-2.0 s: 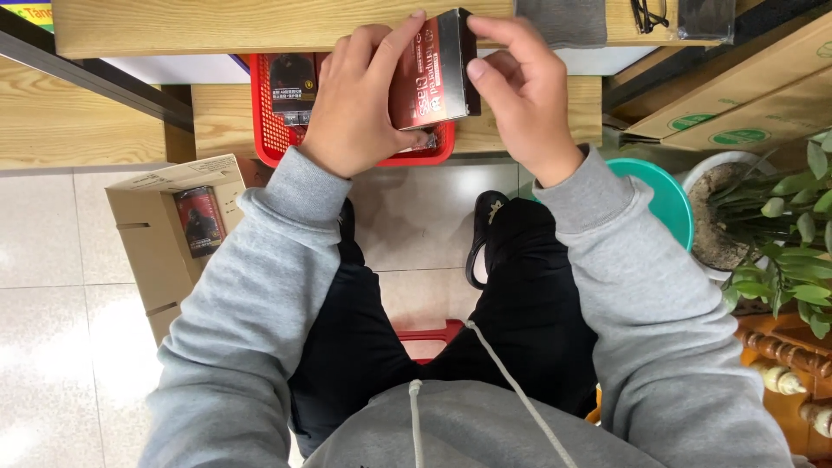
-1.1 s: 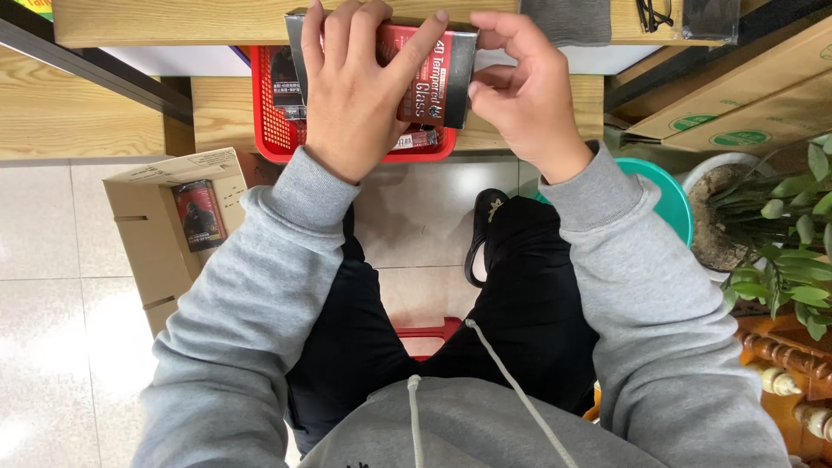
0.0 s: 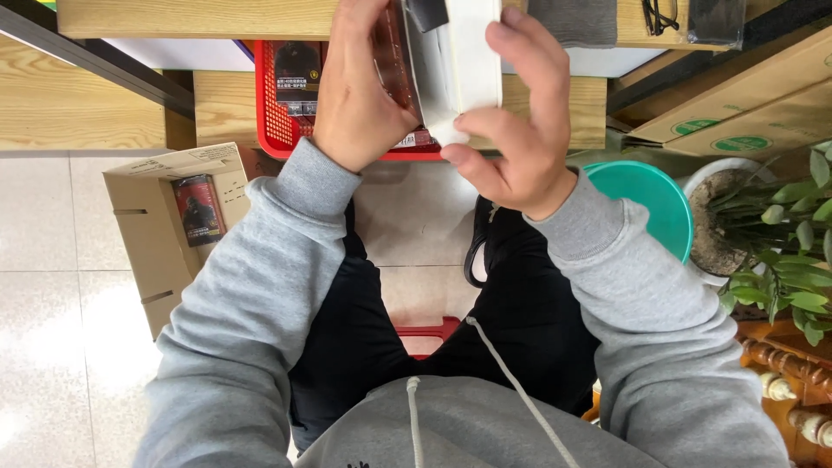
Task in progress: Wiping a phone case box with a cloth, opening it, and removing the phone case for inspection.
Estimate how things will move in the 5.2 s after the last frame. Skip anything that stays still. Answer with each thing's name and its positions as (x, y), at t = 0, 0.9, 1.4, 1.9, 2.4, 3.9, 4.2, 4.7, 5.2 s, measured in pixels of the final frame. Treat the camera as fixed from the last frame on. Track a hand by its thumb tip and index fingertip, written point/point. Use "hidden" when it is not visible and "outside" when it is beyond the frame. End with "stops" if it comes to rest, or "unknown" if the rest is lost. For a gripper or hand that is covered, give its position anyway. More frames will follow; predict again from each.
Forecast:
red and black tempered glass box: (422, 58) hidden (430, 57) (415, 49) (362, 15) outside stops
white paper sleeve: (435, 72) hidden hidden (468, 65) (532, 9) (449, 77) (444, 68) (414, 108) (425, 120)
left hand: (421, 74)/outside (455, 82)/(405, 41) (419, 47)/(404, 17) (393, 52)/outside (382, 64)/outside unknown
right hand: (456, 148)/(461, 121) (450, 158)/(460, 123) (463, 81)/(462, 86) (500, 100)/(498, 100) outside (498, 29)/(496, 19) (480, 45)/(480, 11) (415, 180)/(424, 207) (426, 178)/(411, 160)

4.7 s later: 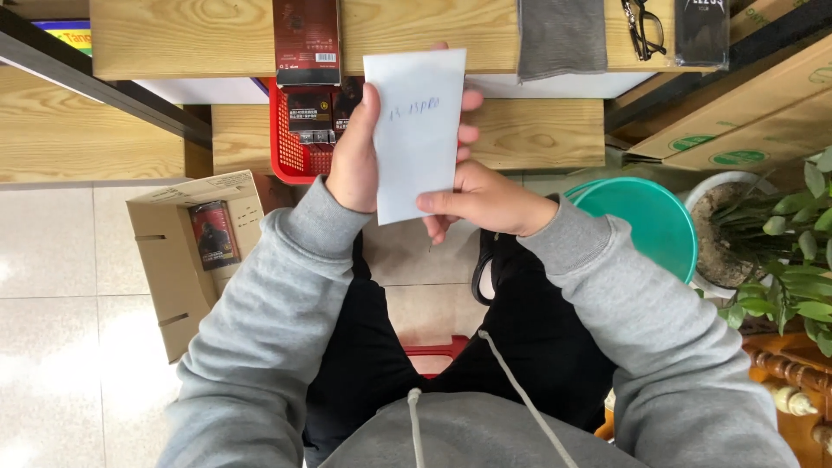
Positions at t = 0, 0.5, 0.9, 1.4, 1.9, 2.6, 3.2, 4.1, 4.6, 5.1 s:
white paper sleeve: (416, 134) (427, 145) (410, 154) (459, 209) (461, 219) (472, 237) (475, 240) (435, 229) (422, 255) (416, 246)
black glass screen protector: hidden (436, 53) (414, 49) (483, 126) (504, 122) (542, 117) (568, 104) (461, 189) (436, 167) (417, 156)
left hand: (369, 89)/(454, 65) (393, 124)/(473, 136) (385, 119)/(454, 121) (464, 184)/(505, 165) (468, 194)/(513, 187) (478, 215)/(525, 218) (482, 220)/(528, 218) (430, 141)/(500, 163) (401, 128)/(462, 130) (376, 117)/(427, 97)
right hand: (419, 199)/(428, 224) (429, 197)/(414, 181) (481, 126)/(476, 132) (499, 112)/(496, 121) (528, 98)/(488, 75) (610, 48)/(545, 49) (659, 23)/(587, 33) (510, 99)/(446, 105) (473, 162)/(447, 90) (435, 219)/(395, 150)

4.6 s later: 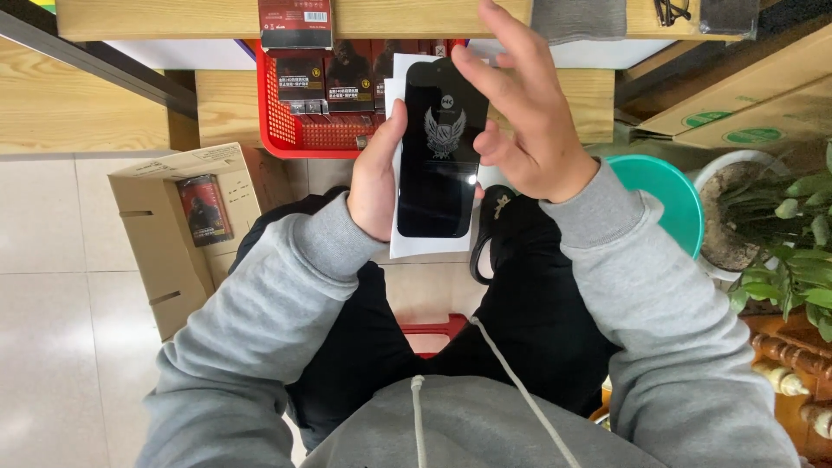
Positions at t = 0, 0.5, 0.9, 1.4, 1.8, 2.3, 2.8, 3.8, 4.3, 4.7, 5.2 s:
white paper sleeve: (422, 243) (417, 233) (392, 222) (390, 223) (410, 243) (401, 237) (343, 56) (402, 252) (409, 242) (394, 230) (401, 252)
black glass screen protector: (439, 147) (419, 135) (394, 116) (391, 117) (432, 147) (413, 136) (393, 123) (441, 168) (426, 145) (401, 125) (439, 170)
left hand: (402, 102)/(469, 106) (374, 89)/(432, 67) (341, 71)/(421, 66) (339, 72)/(419, 66) (396, 100)/(466, 107) (372, 88)/(434, 65) (336, 75)/(430, 90) (417, 112)/(475, 145) (385, 96)/(450, 95) (348, 79)/(424, 73) (433, 140)/(455, 121)
right hand: (482, 142)/(455, 59) (438, 205)/(395, 127) (411, 257)/(365, 191) (419, 260)/(369, 193) (470, 149)/(455, 53) (417, 230)/(377, 151) (405, 281)/(350, 223) (465, 182)/(420, 104) (447, 204)/(417, 112) (405, 245)/(362, 182) (459, 179)/(425, 91)

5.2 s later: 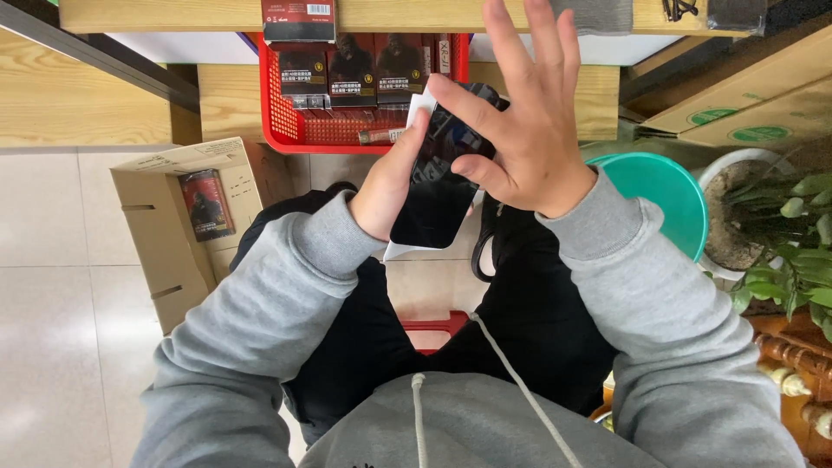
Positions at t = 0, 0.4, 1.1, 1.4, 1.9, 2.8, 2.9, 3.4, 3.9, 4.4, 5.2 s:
white paper sleeve: (403, 248) (405, 242) (408, 239) (403, 228) (388, 197) (376, 202) (370, 219) (378, 219) (383, 220) (397, 157) (434, 155)
black glass screen protector: (442, 166) (435, 152) (422, 137) (407, 125) (347, 96) (388, 118) (381, 119) (360, 116) (378, 118) (426, 141) (463, 168)
left hand: (436, 135)/(458, 116) (389, 101)/(471, 120) (370, 90)/(452, 95) (350, 77)/(415, 54) (270, 64)/(383, 40) (326, 74)/(361, 17) (313, 72)/(359, 18) (286, 68)/(352, 16) (309, 70)/(365, 25) (409, 111)/(421, 50) (485, 189)/(468, 82)
right hand: (462, 175)/(428, 86) (468, 147)/(449, 51) (471, 144)/(466, 36) (466, 162)/(447, 57) (455, 215)/(406, 129) (440, 277)/(392, 216) (446, 274)/(397, 213) (467, 269)/(425, 194) (455, 276)/(414, 205) (458, 272)/(410, 202) (502, 154)/(488, 62)

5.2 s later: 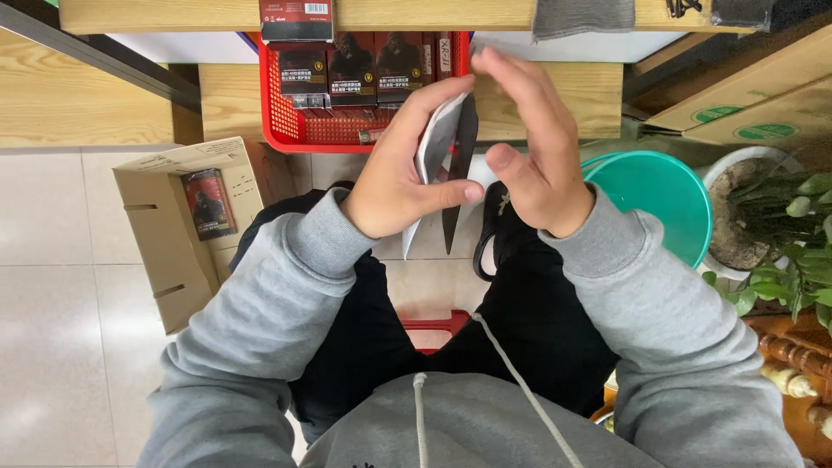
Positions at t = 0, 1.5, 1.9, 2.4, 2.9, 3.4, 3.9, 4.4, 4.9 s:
white paper sleeve: (430, 153) (407, 136) (425, 141) (428, 157) (422, 164) (420, 165) (414, 165) stops
black glass screen protector: (460, 166) (514, 118) (510, 123) (517, 116) (514, 118) (507, 116) (476, 117) (467, 114) (465, 115)
left hand: (482, 188)/(465, 80) (400, 95)/(421, 62) (416, 103)/(437, 98) (425, 107)/(429, 94) (420, 98)/(424, 108) (424, 102)/(425, 113) stops
right hand: (498, 153)/(484, 59) (571, 83)/(495, 37) (563, 87)/(501, 33) (586, 57)/(490, 38) (579, 73)/(499, 24) (547, 106)/(505, 32) (434, 152)/(490, 68) (433, 142)/(479, 62) (433, 139)/(476, 66)

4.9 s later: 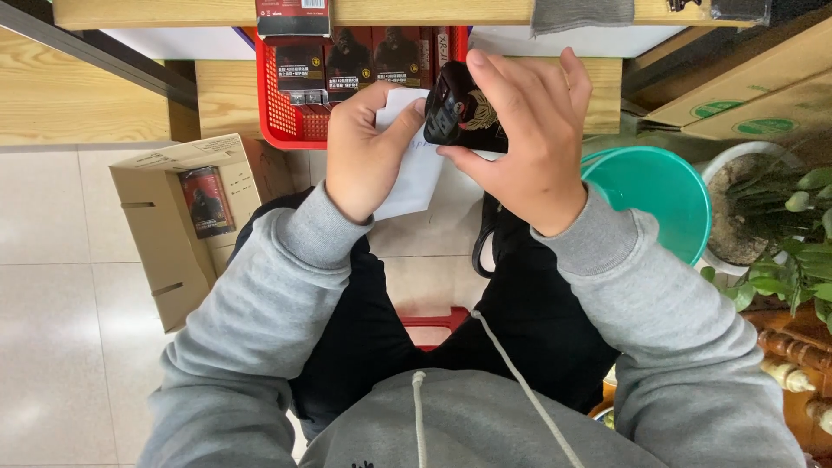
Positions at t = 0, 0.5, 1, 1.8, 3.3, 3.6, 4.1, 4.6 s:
white paper sleeve: (412, 159) (414, 156) (420, 150) (429, 123) (423, 166) (431, 171) (443, 163) (427, 140)
black glass screen protector: (464, 110) (464, 110) (493, 94) (533, 74) hidden hidden hidden hidden
left hand: (422, 100)/(426, 108) (422, 102)/(426, 110) (424, 102)/(423, 114) (440, 120)/(443, 117) (443, 115)/(446, 116) (443, 113)/(444, 123) (461, 139)/(460, 116) (426, 100)/(425, 92)
right hand: (432, 135)/(475, 61) (435, 132)/(472, 62) (454, 135)/(528, 35) (606, 39)/(596, 6) (444, 143)/(440, 99) (452, 139)/(451, 109) (467, 117)/(469, 103) (438, 167)/(429, 138)

